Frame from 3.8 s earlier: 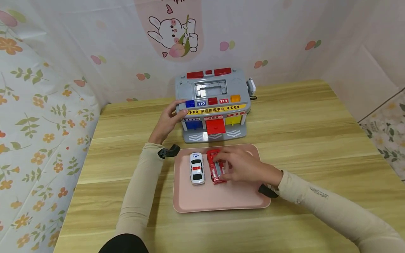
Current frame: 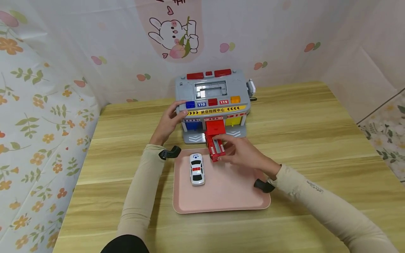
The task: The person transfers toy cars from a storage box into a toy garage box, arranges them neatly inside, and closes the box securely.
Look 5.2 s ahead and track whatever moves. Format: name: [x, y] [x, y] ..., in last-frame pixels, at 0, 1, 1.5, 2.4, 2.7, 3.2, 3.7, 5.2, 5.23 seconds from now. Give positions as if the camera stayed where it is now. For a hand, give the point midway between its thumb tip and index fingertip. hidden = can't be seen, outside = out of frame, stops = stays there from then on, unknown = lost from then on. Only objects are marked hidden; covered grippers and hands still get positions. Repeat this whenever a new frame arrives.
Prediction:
red toy fire truck: [216, 147] [217, 145] [216, 144] [220, 142] [220, 139] [218, 140] hidden hidden hidden
right hand: [219, 149] [221, 147] [221, 144] [225, 136] [224, 133] [221, 131] [220, 129] [223, 130] [224, 130]

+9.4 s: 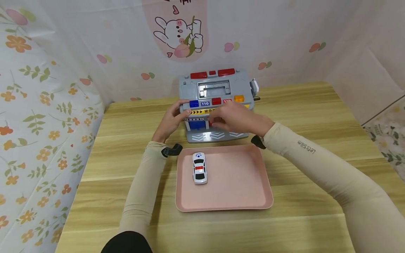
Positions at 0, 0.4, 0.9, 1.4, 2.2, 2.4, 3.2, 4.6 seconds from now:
right hand: [214, 126] [198, 109] [200, 107] [201, 108] [199, 108] [197, 111] [198, 149] [199, 179]

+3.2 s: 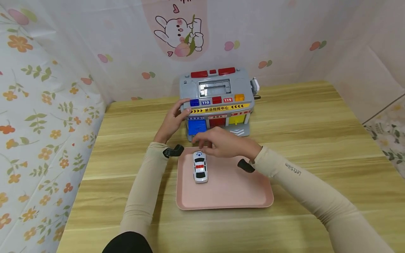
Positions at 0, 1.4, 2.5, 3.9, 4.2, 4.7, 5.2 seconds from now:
white toy police car: [200, 167] [200, 167] [201, 166] [201, 157] [201, 151] [201, 147] [201, 147]
right hand: [198, 148] [200, 177] [201, 178] [200, 169] [199, 161] [200, 157] [199, 154]

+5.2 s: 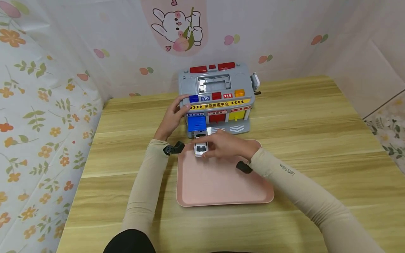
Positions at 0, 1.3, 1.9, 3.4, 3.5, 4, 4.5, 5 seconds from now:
white toy police car: [201, 143] [207, 136] [202, 135] [196, 136] [198, 136] [198, 137] hidden hidden
right hand: [199, 151] [209, 142] [205, 139] [200, 135] [200, 135] [200, 134] [203, 129] [206, 137]

